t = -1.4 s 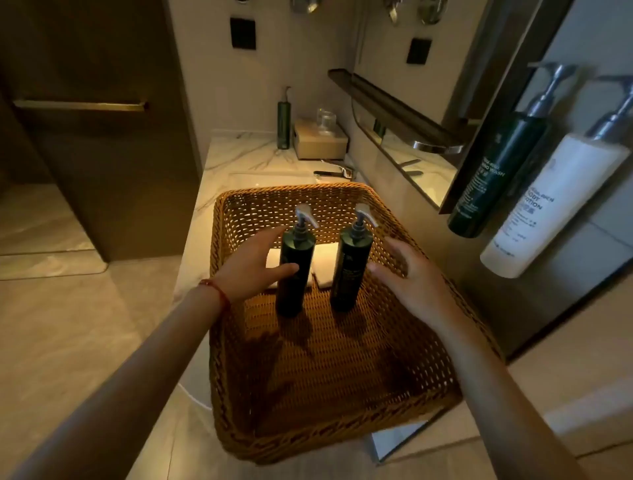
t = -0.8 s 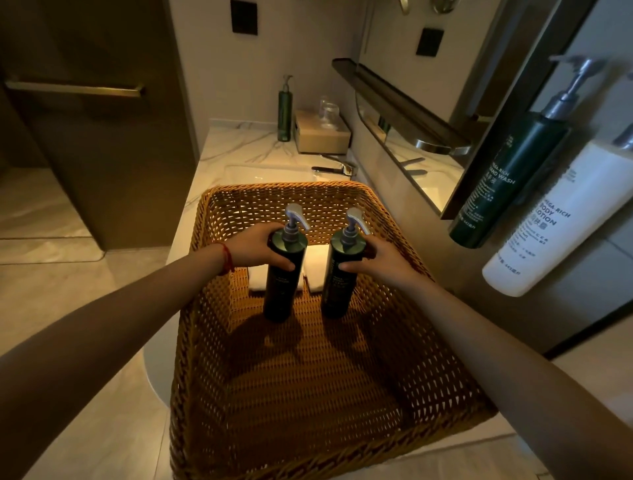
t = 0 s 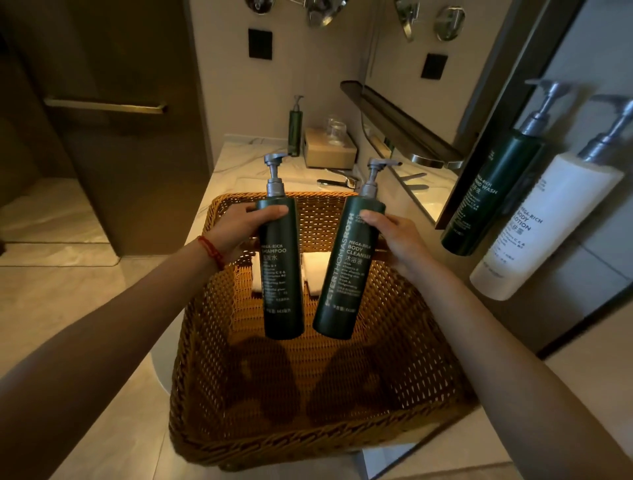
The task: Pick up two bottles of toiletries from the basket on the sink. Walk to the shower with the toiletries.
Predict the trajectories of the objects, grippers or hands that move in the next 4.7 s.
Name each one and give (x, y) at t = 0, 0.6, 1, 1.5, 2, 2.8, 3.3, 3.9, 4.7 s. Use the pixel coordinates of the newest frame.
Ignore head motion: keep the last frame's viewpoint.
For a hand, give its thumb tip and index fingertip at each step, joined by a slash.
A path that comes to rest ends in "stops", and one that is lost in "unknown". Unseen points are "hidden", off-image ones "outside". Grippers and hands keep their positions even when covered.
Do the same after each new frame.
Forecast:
green shampoo pump bottle: (280, 265) (199, 277) outside outside outside outside outside outside outside
green body cleanser pump bottle: (349, 265) (313, 273) (81, 354) outside outside outside outside outside outside
left hand: (285, 214)/(283, 214) (188, 192)/(203, 203) outside outside outside outside outside outside outside
right hand: (355, 216)/(358, 218) (311, 194)/(308, 209) (33, 244)/(65, 257) outside outside outside outside outside outside

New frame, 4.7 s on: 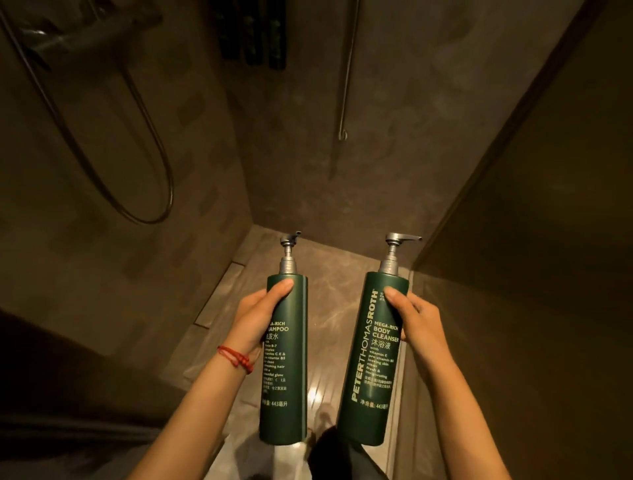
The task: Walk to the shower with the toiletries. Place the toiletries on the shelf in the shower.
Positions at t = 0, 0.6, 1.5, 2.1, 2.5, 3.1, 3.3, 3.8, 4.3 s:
green shampoo pump bottle: (285, 354) (233, 187) (148, 119) (1, 30) outside outside outside outside outside
green body cleanser pump bottle: (375, 354) (299, 165) (184, 86) (58, 22) outside outside outside outside outside
left hand: (296, 282)/(298, 298) (224, 136)/(228, 150) (96, 70)/(100, 83) outside outside outside outside outside outside
right hand: (383, 288)/(379, 298) (291, 123)/(291, 131) (143, 45)/(137, 54) outside outside outside outside outside outside

